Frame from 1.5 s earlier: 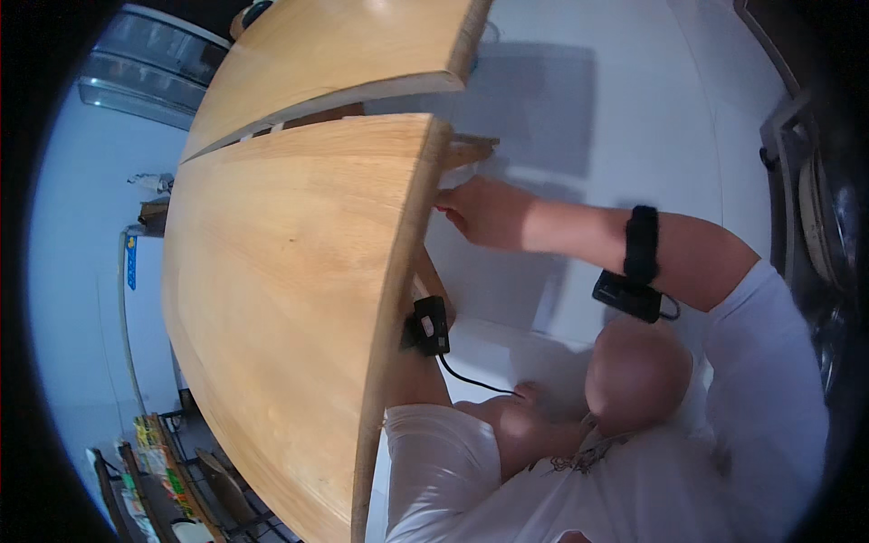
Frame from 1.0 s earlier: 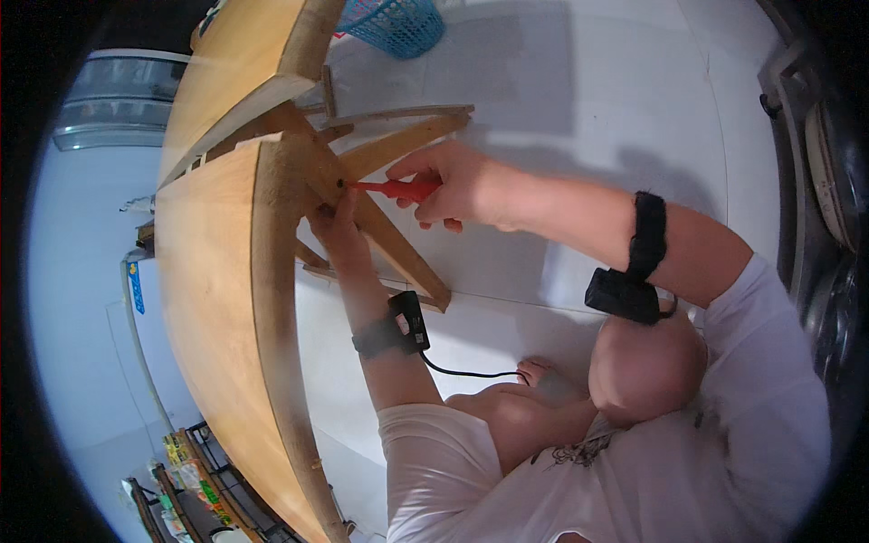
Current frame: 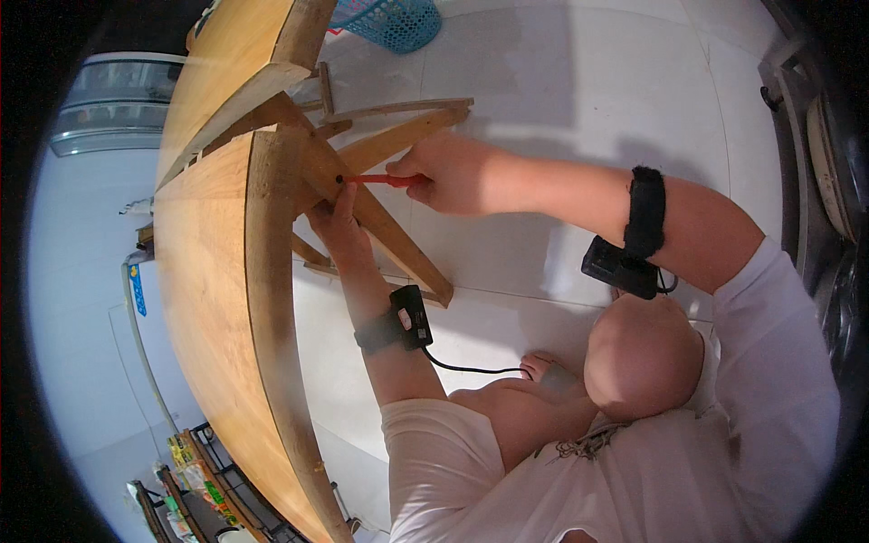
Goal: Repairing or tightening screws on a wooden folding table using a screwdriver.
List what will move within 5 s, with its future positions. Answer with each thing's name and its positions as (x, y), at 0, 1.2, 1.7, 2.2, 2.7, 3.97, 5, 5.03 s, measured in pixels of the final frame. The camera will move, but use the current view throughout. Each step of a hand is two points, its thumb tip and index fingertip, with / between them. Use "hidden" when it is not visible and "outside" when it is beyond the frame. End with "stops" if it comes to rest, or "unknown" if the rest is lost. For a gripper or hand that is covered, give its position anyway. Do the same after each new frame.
red screwdriver: (394, 179) (386, 185) (385, 183) (392, 171) (404, 180) hidden (417, 161) (415, 152)
left hand: (350, 183)/(316, 173) (349, 183)/(327, 177) (351, 182)/(327, 175) (350, 180)/(321, 171) (349, 185)/(320, 179) (346, 206)/(327, 197) (321, 297)/(319, 288) (320, 312)/(318, 303)
right hand: (416, 187)/(396, 177) (418, 214)/(407, 196) (432, 205)/(400, 177) (431, 201)/(400, 175) (419, 194)/(404, 188) (399, 196)/(386, 184) (449, 183)/(439, 172) (459, 176)/(448, 166)

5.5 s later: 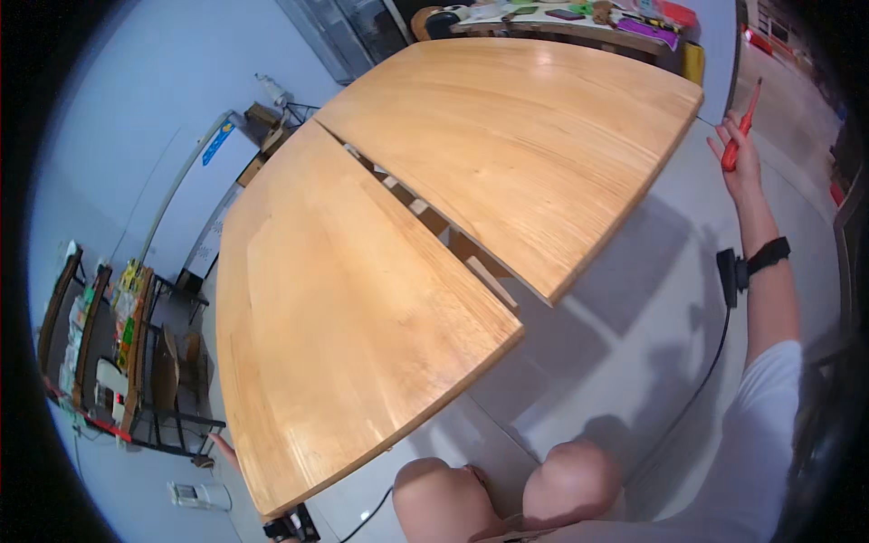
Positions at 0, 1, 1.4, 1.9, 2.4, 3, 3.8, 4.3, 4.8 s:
red screwdriver: (745, 125) (721, 87) (712, 74) (729, 87) (711, 76) (737, 88) (667, 251) (680, 283) (675, 220)
wooden folding table: (414, 204) (428, 188) (431, 183) (430, 186) (426, 209) (441, 179) (451, 203) (451, 203) (449, 174)
left hand: (248, 431)/(259, 414) (253, 419)/(271, 406) (252, 421)/(273, 405) (248, 420)/(264, 407) (243, 372)/(248, 358) (255, 388)/(251, 365) (242, 372)/(260, 353) (237, 380)/(276, 360) (250, 371)/(278, 356)
right hand: (728, 126)/(726, 117) (702, 96)/(689, 87) (695, 88)/(684, 78) (708, 99)/(699, 89) (700, 91)/(696, 97) (713, 93)/(708, 95) (665, 265)/(660, 263) (648, 301)/(641, 298) (635, 231)/(629, 205)

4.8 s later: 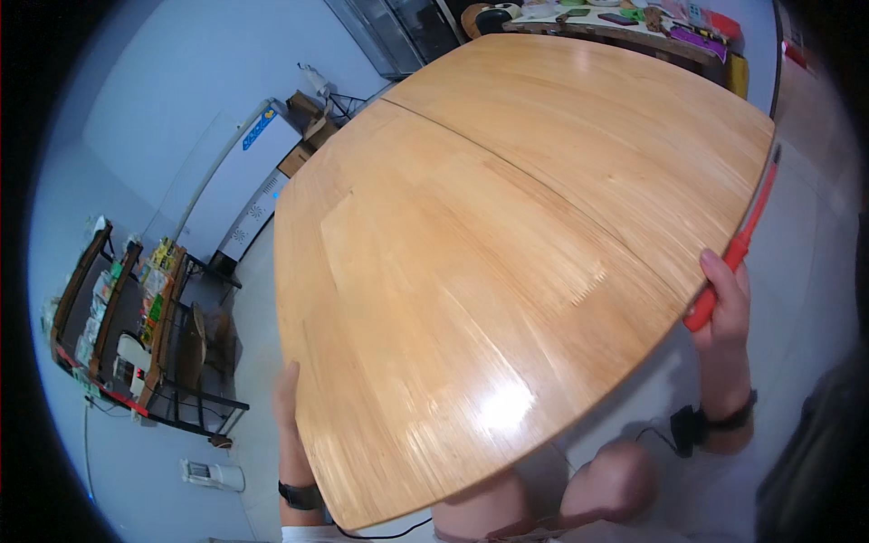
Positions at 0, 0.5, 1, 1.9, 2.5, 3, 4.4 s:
red screwdriver: (741, 244) (758, 263) (755, 284) (159, 445) (200, 307) (253, 218) (250, 261)
wooden folding table: (523, 176) (498, 171) (463, 152) (417, 137) stops
left hand: (294, 369)/(325, 354) (291, 393)/(307, 384) (313, 410)/(324, 394) (179, 478)/(183, 473) (145, 311)/(157, 312) (199, 203)/(207, 206) (484, 48)/(495, 49)
right hand: (708, 252)/(699, 225) (721, 291)/(711, 257) (730, 304)/(724, 280) (150, 464)/(166, 468) (190, 315)/(195, 321) (236, 229)/(243, 228) (261, 242)/(268, 267)

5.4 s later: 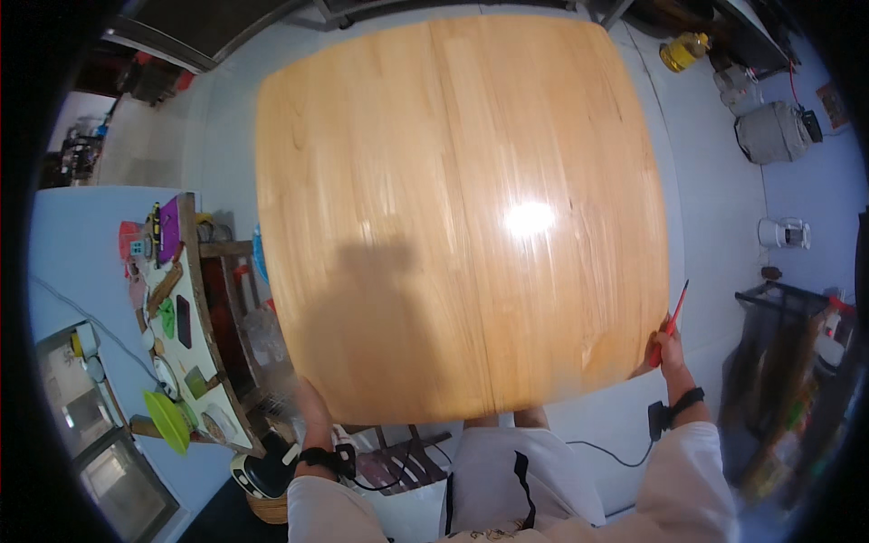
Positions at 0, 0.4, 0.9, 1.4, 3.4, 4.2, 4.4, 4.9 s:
red screwdriver: (671, 326) (668, 261) (664, 270) (667, 270) (699, 262) (582, 422) (586, 407) (563, 342)
wooden folding table: (464, 210) (458, 209) (463, 205) (466, 204) (505, 258) (524, 258) stops
left hand: (300, 376)/(311, 371) (300, 331)/(295, 331) (308, 332)/(300, 334) (312, 335)/(301, 334) (357, 374)/(336, 373) (473, 438)/(470, 437) (481, 414)/(479, 412) (477, 341)/(474, 338)
right hand: (658, 337)/(658, 310) (656, 278)/(656, 264) (653, 271)/(658, 259) (656, 271)/(662, 257) (682, 277)/(692, 260) (583, 434)/(587, 422) (590, 422)/(587, 412) (567, 356)/(564, 344)

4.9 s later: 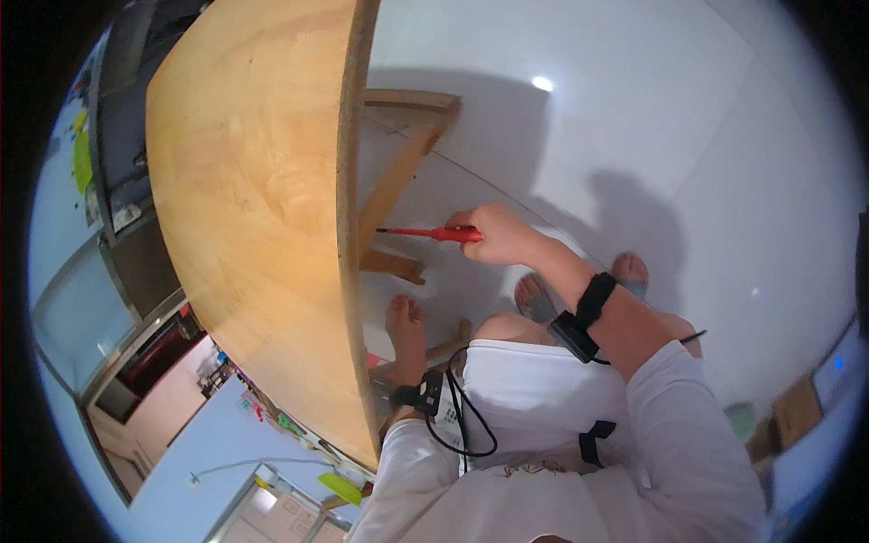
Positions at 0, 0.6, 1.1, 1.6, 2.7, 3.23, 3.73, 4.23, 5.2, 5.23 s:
red screwdriver: (437, 233) (386, 182) (435, 172) (429, 227) (422, 235) (418, 231) stops
left hand: (400, 301)/(399, 299) (354, 252)/(338, 240) (362, 230)/(338, 225) (365, 218)/(326, 221) (366, 215)/(331, 215) (357, 210)/(332, 208) (367, 211)/(329, 214) (375, 216)/(326, 218) (374, 216)/(339, 211) (374, 216)/(339, 211)
right hand: (470, 242)/(452, 229) (417, 191)/(402, 180) (466, 187)/(448, 170) (469, 231)/(446, 221) (455, 245)/(433, 234) (443, 242)/(423, 223) (429, 237)/(408, 216) (443, 239)/(417, 231) (454, 234)/(423, 227) (455, 232)/(425, 224)

